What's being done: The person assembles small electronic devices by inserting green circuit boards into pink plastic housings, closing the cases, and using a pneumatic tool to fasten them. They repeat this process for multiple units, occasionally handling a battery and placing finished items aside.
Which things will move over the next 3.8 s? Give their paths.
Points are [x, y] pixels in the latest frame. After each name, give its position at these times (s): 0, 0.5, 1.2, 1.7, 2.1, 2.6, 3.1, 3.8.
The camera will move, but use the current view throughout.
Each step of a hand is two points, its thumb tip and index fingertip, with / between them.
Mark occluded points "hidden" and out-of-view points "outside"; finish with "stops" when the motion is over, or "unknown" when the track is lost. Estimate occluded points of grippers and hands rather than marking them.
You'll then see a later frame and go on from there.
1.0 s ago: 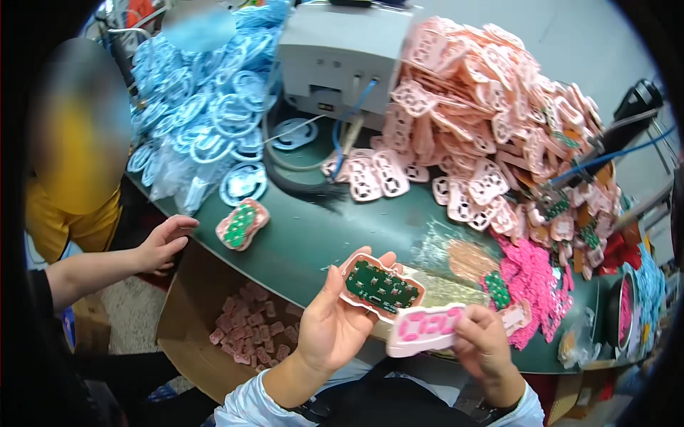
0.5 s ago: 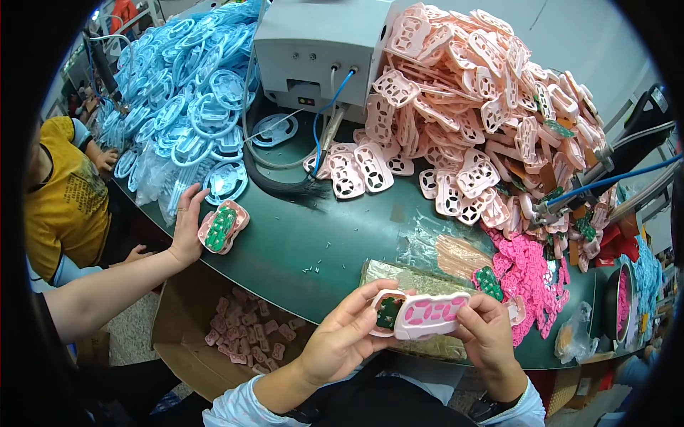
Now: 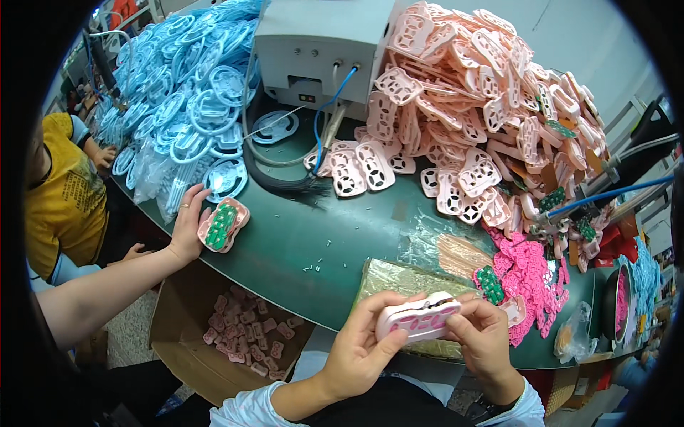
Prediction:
pink housing with green circuit board: [417, 305] [415, 321] [416, 319] [420, 318] [421, 318] [429, 315] [421, 318] [429, 320]
pale pink cover with bright pink buttons: [420, 321] [416, 337] [418, 334] [420, 326] [420, 326] [428, 323] hidden hidden
black pneumatic screwdriver: [638, 155] [638, 155] [638, 155] [638, 155] [638, 155] [638, 155] [638, 155] [547, 343]
left hand: [405, 336]/[404, 296] [395, 350]/[398, 306] [401, 329]/[400, 308] [409, 347]/[413, 312] [399, 335]/[409, 311] [412, 328]/[425, 305] [409, 338]/[428, 307] [416, 342]/[435, 310]
right hand: [445, 323]/[449, 314] [454, 331]/[444, 303] [441, 327]/[438, 307] [432, 334]/[433, 311] [433, 331]/[435, 308] [435, 329]/[437, 307] [460, 304]/[465, 284] [639, 343]/[644, 275]

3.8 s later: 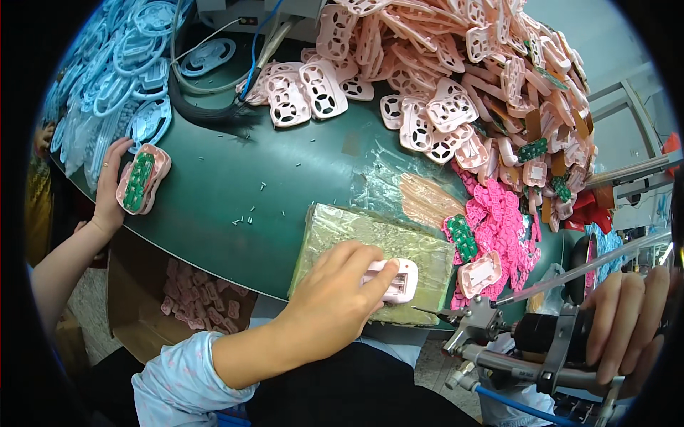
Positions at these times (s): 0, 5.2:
pink housing with green circuit board: [389, 280] [362, 275]
left hand: [375, 306]/[396, 268] [364, 301]/[359, 269]

